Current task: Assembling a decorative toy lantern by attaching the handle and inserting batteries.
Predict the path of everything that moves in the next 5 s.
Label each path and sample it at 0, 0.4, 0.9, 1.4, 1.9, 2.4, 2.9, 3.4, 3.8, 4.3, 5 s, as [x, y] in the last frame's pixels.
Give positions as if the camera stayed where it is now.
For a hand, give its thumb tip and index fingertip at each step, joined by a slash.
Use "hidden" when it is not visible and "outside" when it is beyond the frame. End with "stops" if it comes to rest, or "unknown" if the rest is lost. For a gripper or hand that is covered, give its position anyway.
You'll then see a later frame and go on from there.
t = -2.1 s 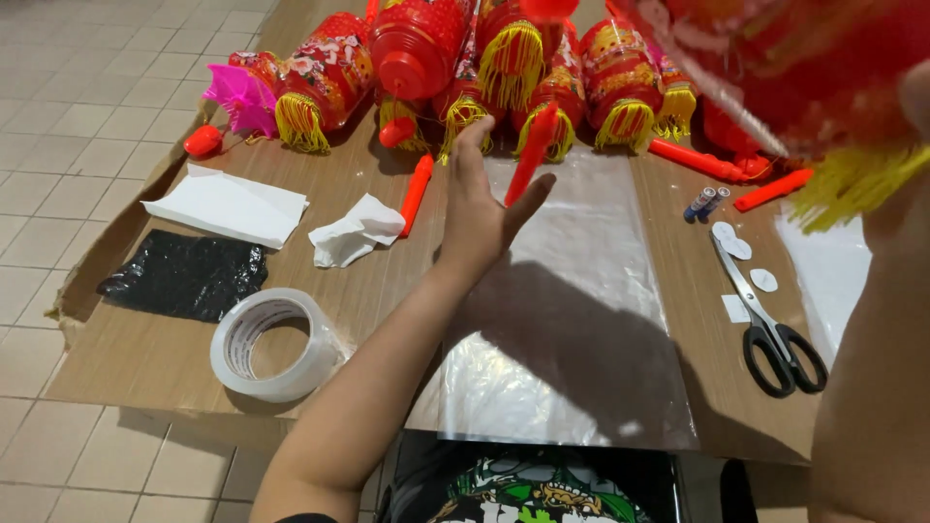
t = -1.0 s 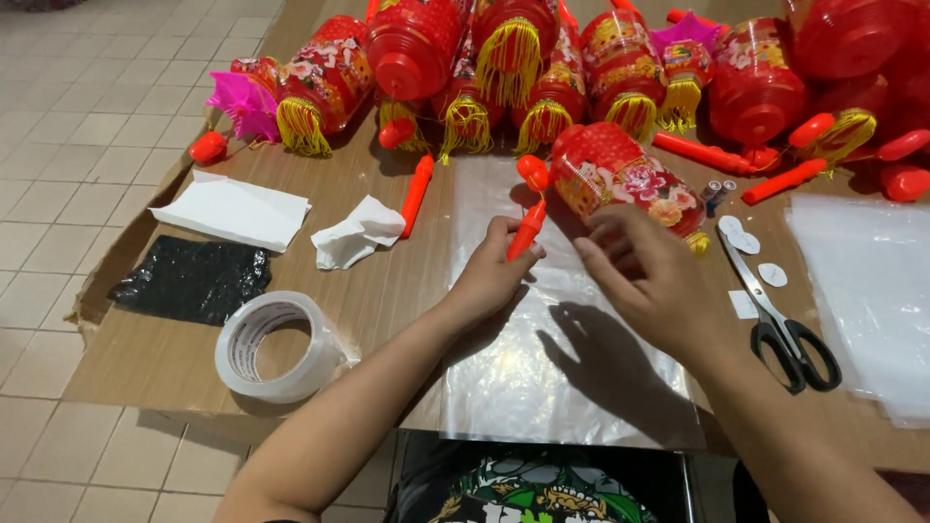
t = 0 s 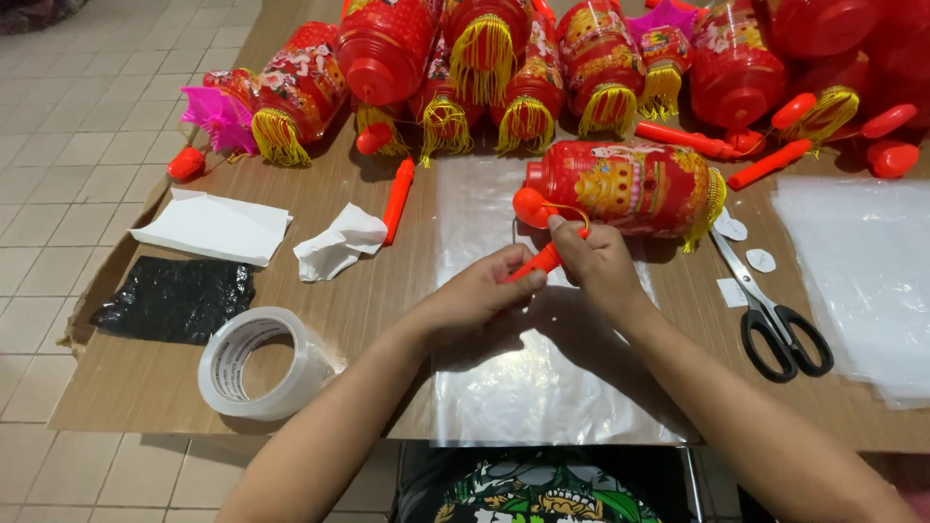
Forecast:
red lantern with yellow tassel: [625, 189] [625, 189] [625, 189] [625, 189] [625, 189] [625, 189] [625, 189] [625, 189] [625, 189] [585, 177] [567, 176]
red tube lantern handle: [538, 263] [539, 278] [533, 279] [523, 290] [525, 299] [525, 298] [533, 280] [487, 260] [520, 255] [550, 287] [547, 282]
small red handle cap: [575, 237] [574, 241] [571, 244] [567, 242] [568, 244] [564, 245] [565, 246] [548, 272] [545, 300] hidden hidden
left hand: [555, 272]/[540, 283] [541, 266]/[549, 289] [547, 275]/[553, 289] [549, 272]/[556, 286] [548, 270]/[558, 279] [552, 269]/[563, 271] [560, 276]/[561, 278] [482, 218]/[515, 219] [530, 256]/[522, 230] [552, 303]/[560, 271] [554, 305]/[557, 271]
right hand: [554, 218]/[570, 270] [554, 222]/[563, 280] [556, 228]/[558, 283] [547, 222]/[555, 276] [552, 225]/[555, 274] [552, 223]/[555, 271] [535, 220]/[539, 276] [532, 257]/[549, 292] [572, 226]/[582, 243] [634, 144]/[652, 132] [699, 159]/[720, 156]

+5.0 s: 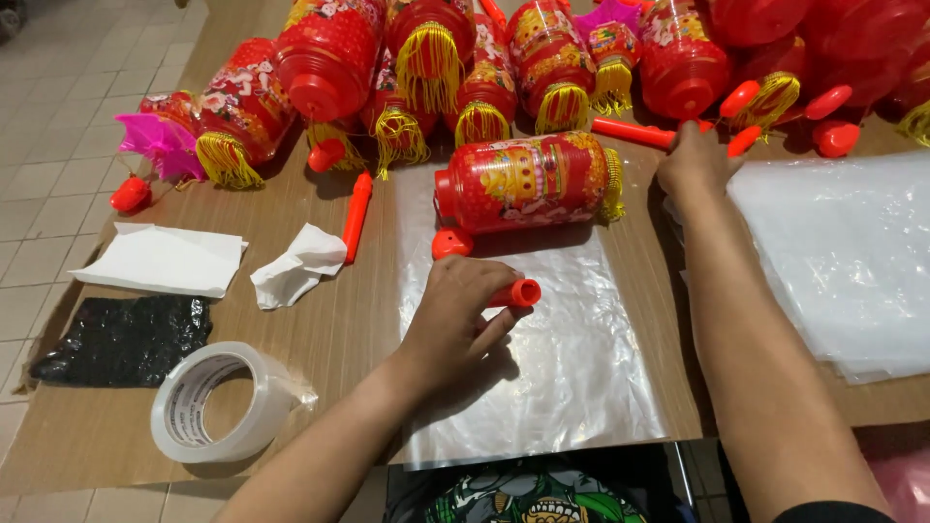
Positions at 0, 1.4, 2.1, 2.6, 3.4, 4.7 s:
blue and silver AA battery: hidden [598, 110] [523, 247] hidden hidden hidden
blue and silver AA battery: hidden hidden [567, 248] [586, 220] [518, 256] [569, 224]
left hand: [519, 316]/[518, 281] [520, 309]/[519, 275] [517, 301]/[513, 270] [520, 297]/[512, 269] [519, 300]/[514, 270] [504, 304]/[514, 275]
right hand: [657, 152]/[677, 148] [613, 85]/[620, 103] [513, 247]/[523, 230] [589, 194]/[568, 177] [512, 253]/[508, 234] [579, 216]/[590, 194]

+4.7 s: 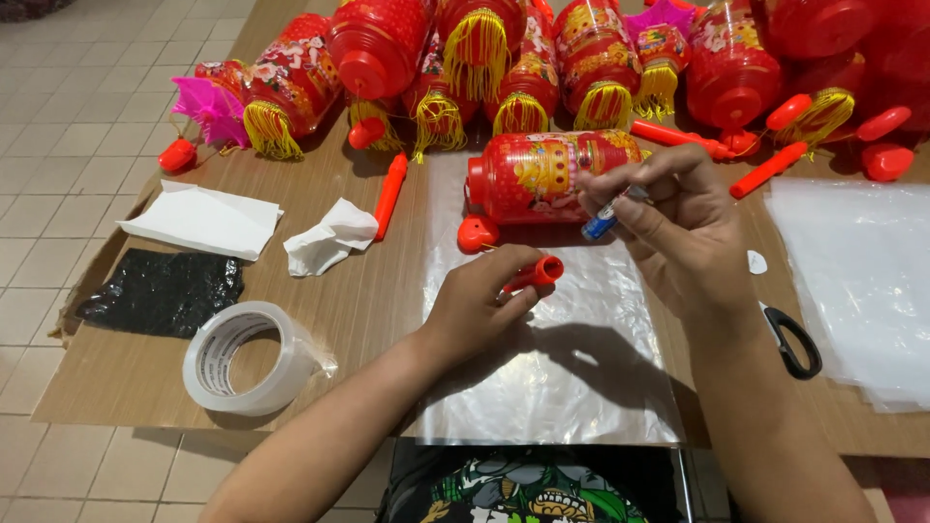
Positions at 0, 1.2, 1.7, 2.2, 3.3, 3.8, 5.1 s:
blue and silver AA battery: [613, 214] [520, 239] [508, 220] [517, 235] [515, 224] [520, 230] [521, 229]
left hand: [533, 292]/[546, 264] [527, 270]/[548, 243] [520, 257]/[515, 204] [521, 265]/[527, 221] [523, 260]/[523, 211] [530, 265]/[531, 217] [530, 263]/[531, 214]
right hand: [624, 207]/[638, 185] [551, 257]/[513, 291] [539, 264]/[504, 258] [535, 260]/[509, 268] [537, 259]/[503, 268] [544, 254]/[519, 276] [540, 252]/[514, 271]

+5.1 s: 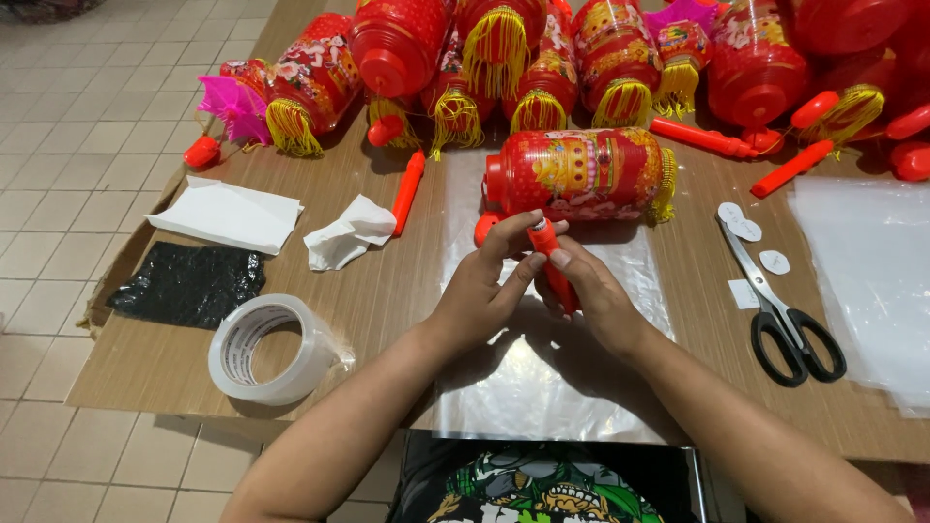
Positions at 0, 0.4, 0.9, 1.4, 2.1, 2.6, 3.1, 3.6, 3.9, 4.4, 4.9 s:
red tube lantern handle: [554, 264] [549, 264] [554, 265] [550, 264] [553, 263] [647, 200] [590, 225] [574, 245] [571, 253] [567, 264] [566, 260]
small red handle cap: hidden hidden hidden hidden hidden [558, 277] [528, 230] [522, 245] [521, 250] [520, 262] [524, 265]
blue and silver AA battery: [538, 225] [533, 219] [539, 228] [534, 220] [538, 227] [670, 152] [564, 202] [541, 245] hidden hidden hidden
left hand: [546, 258]/[548, 210] [538, 253]/[541, 204] [548, 261]/[549, 213] [541, 252]/[542, 204] [547, 261]/[547, 214] [549, 279]/[564, 249] [533, 244]/[544, 213] [530, 261]/[529, 235] [529, 265]/[526, 244] [528, 273]/[528, 262] [521, 265]/[523, 279]
right hand: [557, 247]/[530, 267] [554, 254]/[523, 257] [557, 249]/[527, 266] [552, 258]/[528, 262] [555, 247]/[531, 266] [623, 209]/[617, 213] [581, 240]/[570, 210] [579, 260]/[565, 225] [577, 267]/[562, 236] [571, 272]/[555, 247] [568, 268]/[553, 248]

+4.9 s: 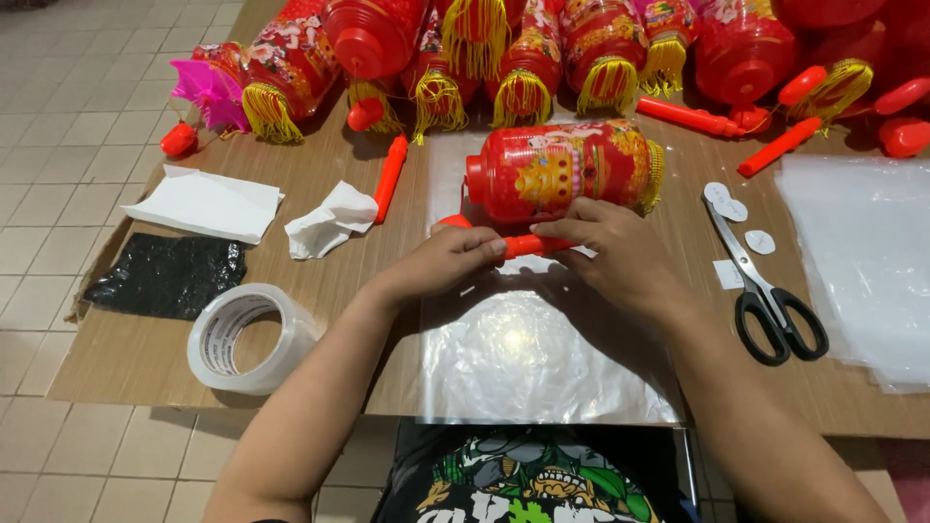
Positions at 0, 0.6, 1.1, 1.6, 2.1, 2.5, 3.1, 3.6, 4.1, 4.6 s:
red tube lantern handle: [549, 243] [542, 244] [538, 236] [534, 231] [549, 227] [542, 228] [544, 237] [541, 250] [548, 237] [536, 239]
small red handle cap: [507, 248] [501, 246] [498, 236] [492, 232] [497, 228] [496, 229] [494, 239] [500, 239] [492, 226] [494, 224]
left hand: [503, 248]/[507, 263] [501, 242]/[501, 268] [495, 222]/[496, 257] [490, 218]/[485, 254] [495, 218]/[479, 255] [502, 216]/[489, 257] [507, 238]/[501, 255] [513, 257]/[511, 231] [501, 244]/[500, 219] [502, 241]/[501, 213]
right hand: [552, 251]/[536, 231] [549, 254]/[534, 233] [541, 242]/[531, 224] [540, 240]/[531, 220] [549, 236]/[543, 214] [544, 234]/[541, 215] [544, 247]/[533, 224] [539, 265]/[521, 248] [560, 246]/[546, 246] [548, 232]/[551, 262]

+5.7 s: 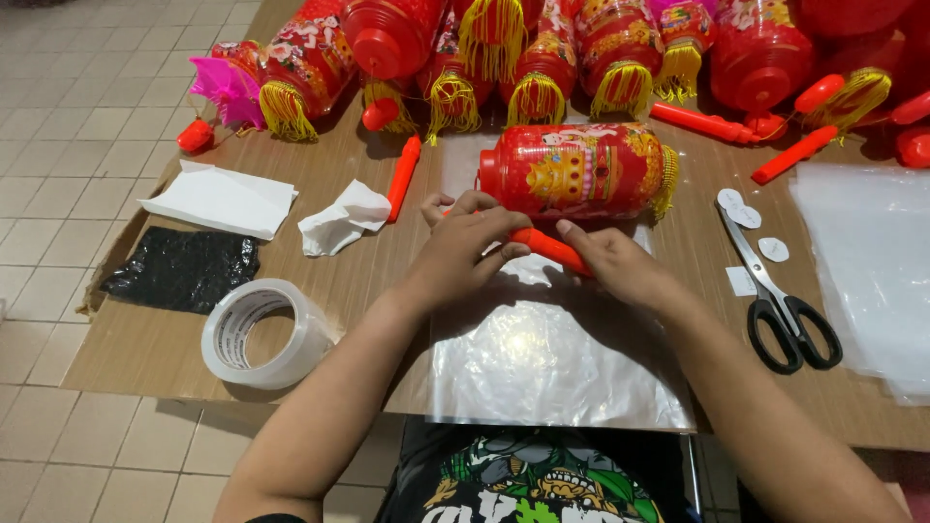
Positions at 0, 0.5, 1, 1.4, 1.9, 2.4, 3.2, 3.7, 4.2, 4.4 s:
red lantern with yellow tassel: [577, 171] [577, 171] [577, 171] [577, 171] [577, 171] [577, 171] [594, 207] [527, 241] [513, 288] [506, 277]
red tube lantern handle: [558, 251] [557, 258] [548, 254] [554, 256] [566, 246] [554, 235] [611, 167] [651, 85] [620, 67] [633, 84]
small red handle cap: [519, 234] [522, 244] [515, 246] [517, 238] [523, 203] [519, 213] [579, 133] outside [630, 5] [632, 8]
left hand: [530, 250]/[532, 225] [533, 257]/[530, 237] [536, 249]/[523, 255] [538, 242]/[525, 250] [524, 225]/[510, 175] [524, 232]/[525, 195] [470, 214]/[472, 171] [524, 318]/[481, 169] [514, 288]/[549, 223] [479, 257]/[553, 226]
right hand: [561, 223]/[576, 282] [562, 231]/[576, 290] [563, 224]/[571, 277] [564, 220]/[537, 255] [566, 239]/[539, 235] [560, 239]/[530, 232] [637, 193]/[602, 169] [680, 107]/[609, 104] [643, 11]/[583, 35] [651, 70]/[603, 82]

